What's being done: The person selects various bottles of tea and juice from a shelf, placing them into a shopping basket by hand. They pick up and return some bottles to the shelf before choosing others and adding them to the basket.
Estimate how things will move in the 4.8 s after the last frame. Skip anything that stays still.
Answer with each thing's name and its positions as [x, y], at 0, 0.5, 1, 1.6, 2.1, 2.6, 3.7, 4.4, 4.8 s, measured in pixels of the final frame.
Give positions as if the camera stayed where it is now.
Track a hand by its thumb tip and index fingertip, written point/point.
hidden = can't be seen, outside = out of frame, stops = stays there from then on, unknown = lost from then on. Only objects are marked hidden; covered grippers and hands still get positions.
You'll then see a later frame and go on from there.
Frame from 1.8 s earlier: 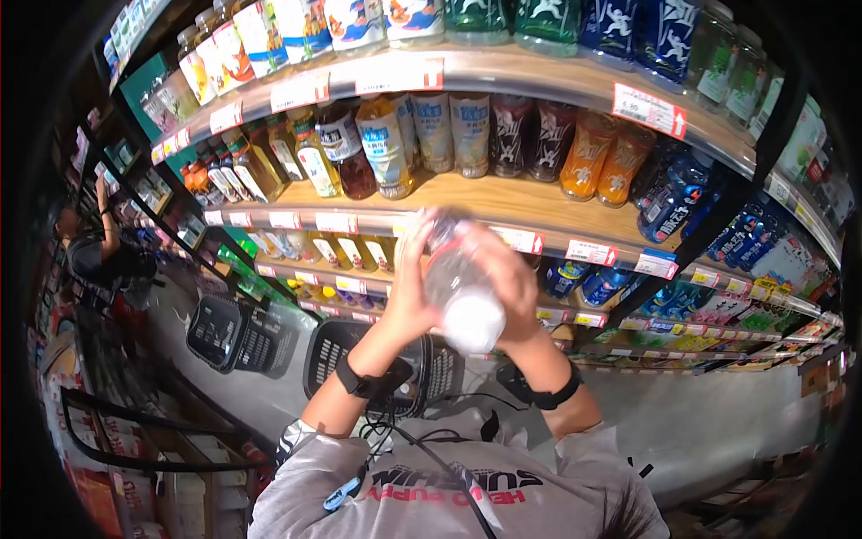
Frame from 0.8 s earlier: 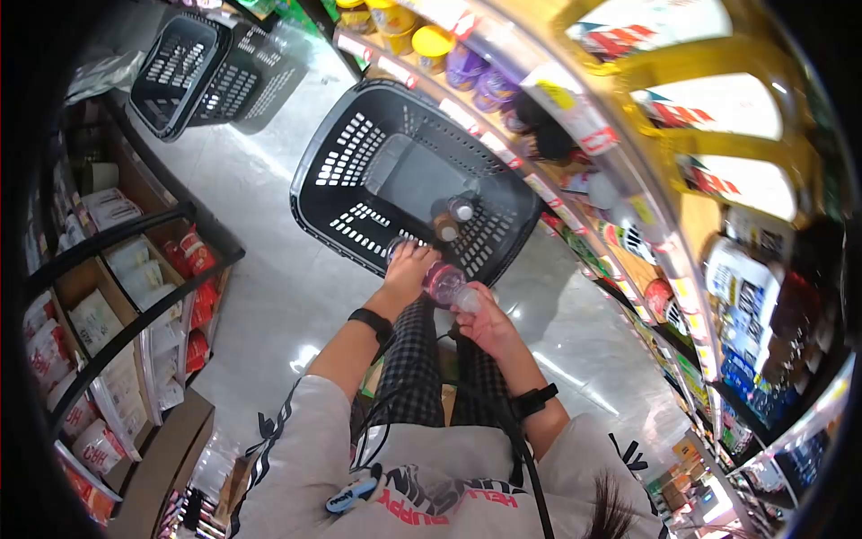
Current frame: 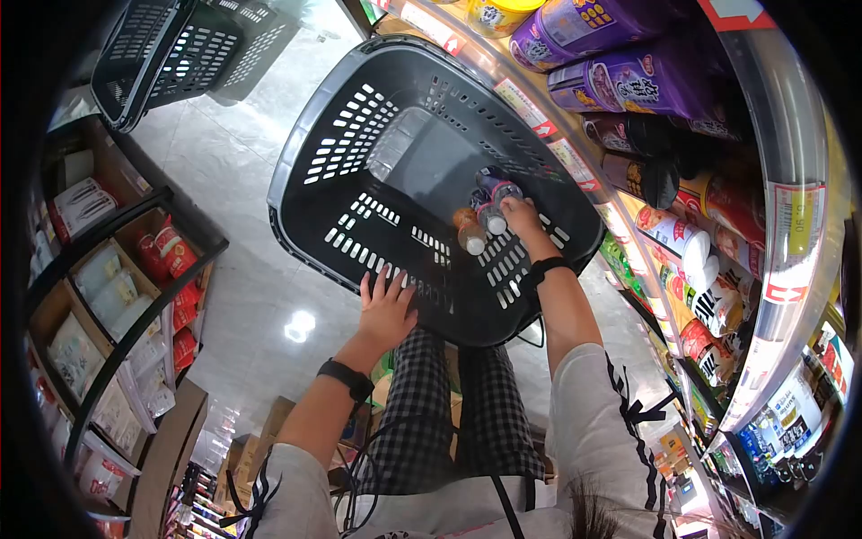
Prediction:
amber tea bottle with light blue label: hidden hidden hidden hidden hidden [641, 534] [447, 235] stops
left hand: [414, 314]/[413, 287] [450, 329]/[445, 305] [634, 528]/[658, 505] unknown
right hand: [500, 203]/[503, 203] [520, 252]/[524, 241] [658, 438]/[662, 421] unknown

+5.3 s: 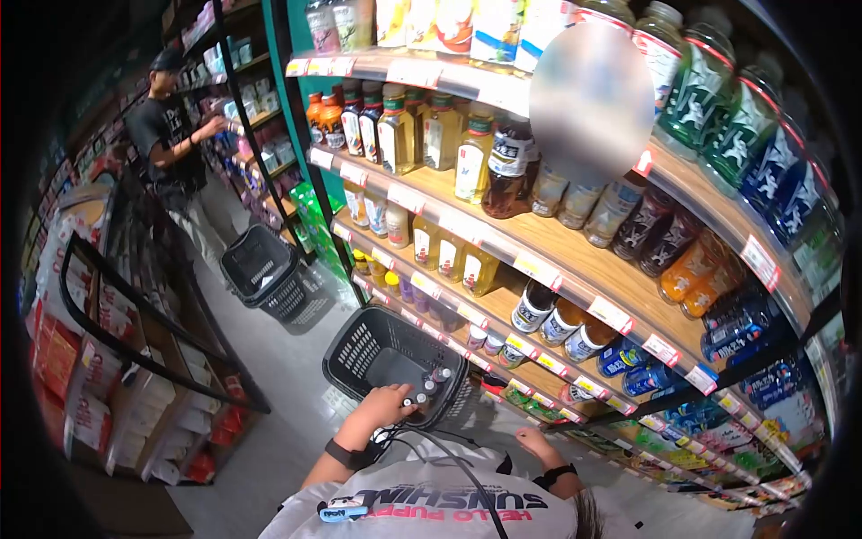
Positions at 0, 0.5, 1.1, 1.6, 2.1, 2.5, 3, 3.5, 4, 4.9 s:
dark oolong tea bottle with black and white label: [508, 166] [508, 166] [508, 166] [508, 166] [508, 166] [514, 165] [510, 281] [428, 398] [393, 382] [411, 388]
left hand: [415, 407]/[412, 388] [408, 383]/[409, 365] [321, 275]/[317, 219] [290, 148]/[299, 149] [412, 241]/[404, 231] [370, 381]/[368, 360] [398, 355]/[385, 322] [421, 407]/[417, 384] [388, 381]/[391, 370] [382, 402]/[382, 394]
right hand: [514, 438]/[515, 435] [509, 422]/[515, 412] [539, 329]/[543, 298] [530, 347]/[530, 331] [511, 202]/[532, 176] [487, 161]/[536, 150] [466, 302]/[512, 258] [416, 404]/[426, 378] [396, 378]/[401, 375] [410, 400]/[410, 390]

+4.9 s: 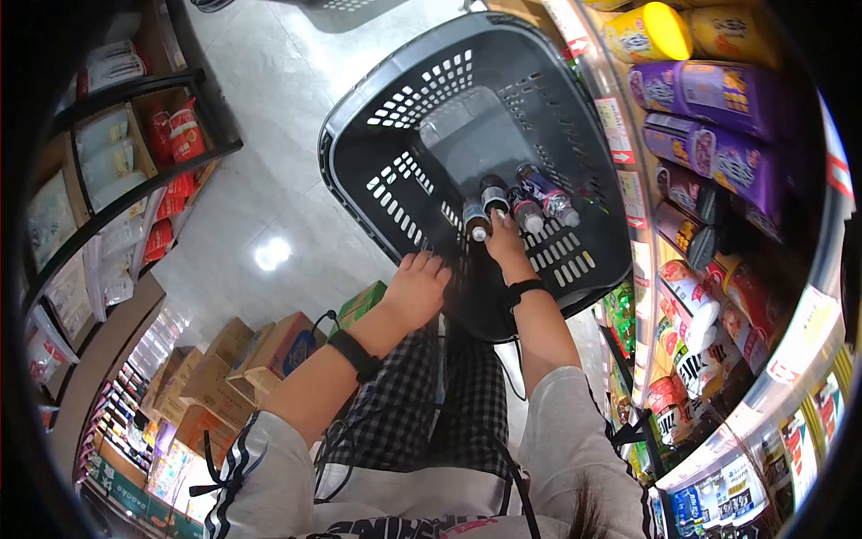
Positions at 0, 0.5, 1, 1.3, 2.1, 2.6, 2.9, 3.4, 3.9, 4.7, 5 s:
yellow tea bottle with white label: hidden hidden hidden hidden hidden hidden hidden [525, 498] [546, 358] [515, 181] [522, 176]
left hand: [438, 293]/[446, 271] [483, 429]/[497, 402] outside unknown
right hand: [486, 235]/[494, 210] [518, 343]/[523, 323] outside unknown

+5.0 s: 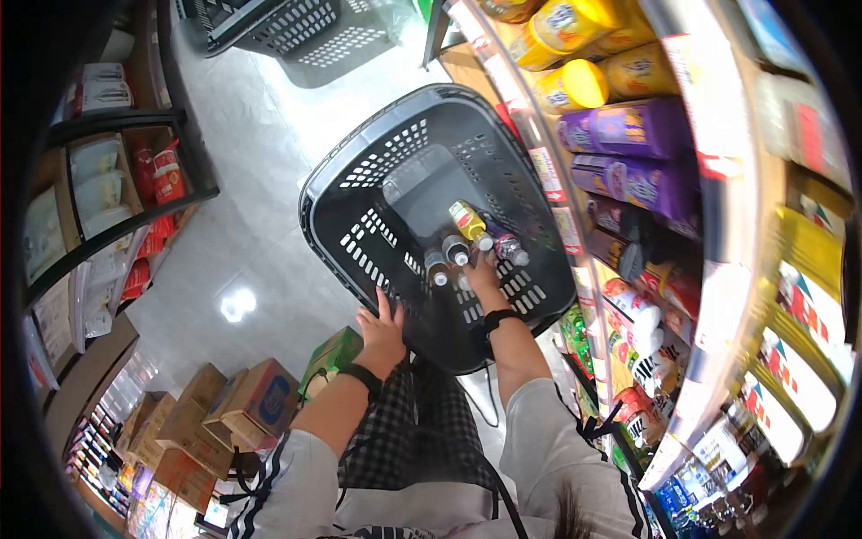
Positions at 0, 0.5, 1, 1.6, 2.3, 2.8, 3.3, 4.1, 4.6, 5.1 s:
yellow tea bottle with white label: hidden hidden hidden hidden hidden hidden outside [464, 312] [481, 203] [471, 203]
left hand: [402, 343]/[398, 305] [436, 452]/[435, 423] outside unknown
right hand: [462, 263]/[478, 248] [502, 416]/[501, 398] outside outside/[608, 521] [562, 535]/[579, 516] [545, 509]/[561, 492] [532, 509]/[540, 486] [493, 344]/[497, 341] [490, 220]/[494, 205] [474, 252]/[490, 231]

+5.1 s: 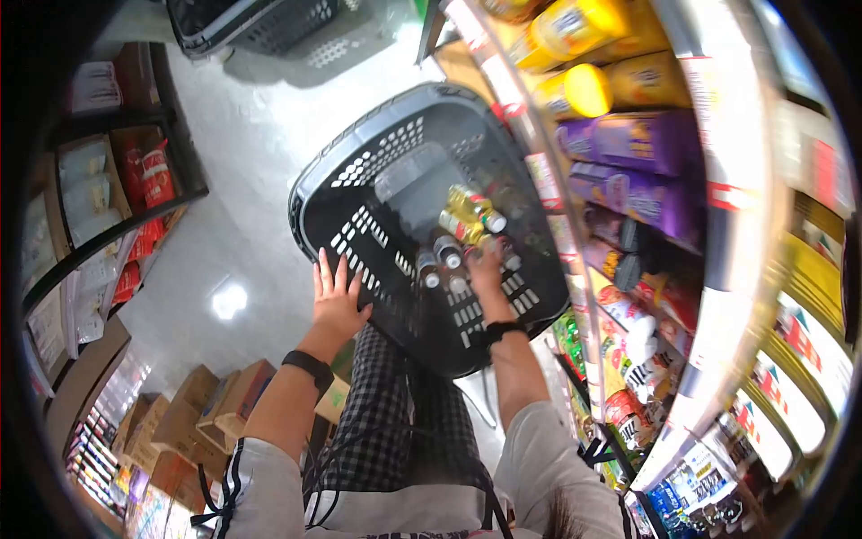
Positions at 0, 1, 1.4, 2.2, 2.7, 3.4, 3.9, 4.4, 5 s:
dark red tea bottle with white label: hidden hidden hidden [397, 330] [418, 265] [405, 251] stops

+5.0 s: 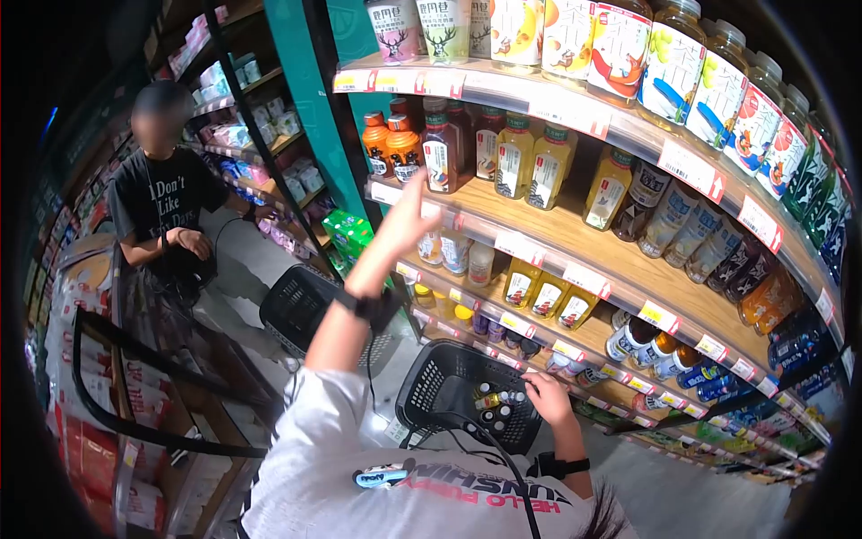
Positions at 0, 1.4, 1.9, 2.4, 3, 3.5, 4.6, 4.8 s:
dark red tea bottle with white label: [439, 151] [478, 406] [476, 448] [475, 414] [466, 408] [468, 408] hidden hidden
left hand: [440, 213]/[424, 169] [509, 417]/[478, 388] [492, 457]/[503, 433] [471, 433]/[475, 415] [431, 433]/[430, 423] [431, 437]/[429, 427] [417, 163]/[385, 144] [421, 155]/[387, 134]
right hand: [528, 385]/[526, 378] [755, 405]/[655, 416] [498, 436]/[499, 432] [480, 419]/[487, 413] [469, 414]/[473, 408] [469, 431]/[469, 421] [504, 404]/[505, 400] [484, 408]/[487, 400]

